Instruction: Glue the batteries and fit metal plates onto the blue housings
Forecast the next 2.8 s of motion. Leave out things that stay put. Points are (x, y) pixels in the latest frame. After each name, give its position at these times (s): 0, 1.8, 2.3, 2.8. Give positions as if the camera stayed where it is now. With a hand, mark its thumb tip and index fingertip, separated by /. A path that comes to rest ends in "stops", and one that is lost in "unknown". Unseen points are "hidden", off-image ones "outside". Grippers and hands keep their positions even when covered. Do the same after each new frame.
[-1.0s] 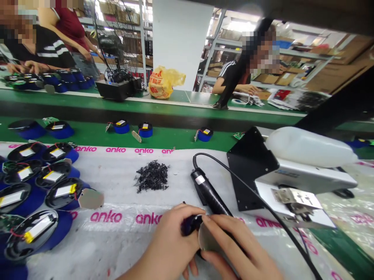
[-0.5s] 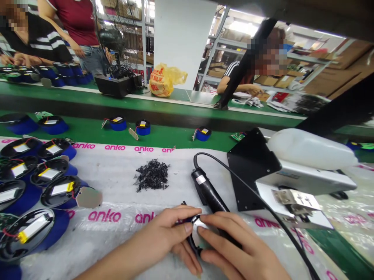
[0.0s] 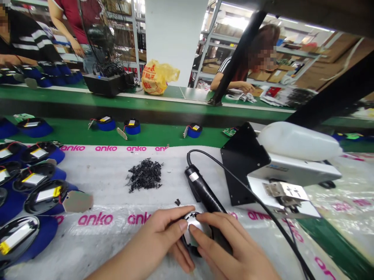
blue round housing: (190, 235) hidden (198, 239) (196, 239)
black round cover: hidden (371, 231) outside (236, 256)
right hand: (212, 247)/(192, 230) outside/(366, 212) outside/(279, 233) (233, 277)/(235, 246)

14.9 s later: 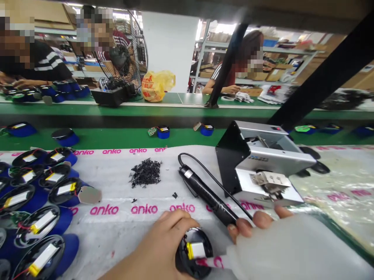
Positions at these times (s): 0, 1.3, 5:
white plastic glue bottle: (298, 253) hidden (273, 132)
blue round housing: (194, 253) (185, 216) (184, 216)
left hand: outside/(201, 232) (191, 239)/(191, 199) (175, 186)/(173, 207)

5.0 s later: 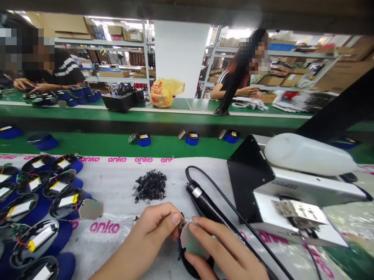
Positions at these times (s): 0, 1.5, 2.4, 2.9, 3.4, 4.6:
round metal plate: (195, 242) hidden hidden (199, 250) (202, 246) hidden
left hand: (184, 210)/(179, 235) (202, 254)/(206, 224) (208, 249)/(208, 233) (199, 255)/(208, 226) (200, 243)/(210, 224) unknown

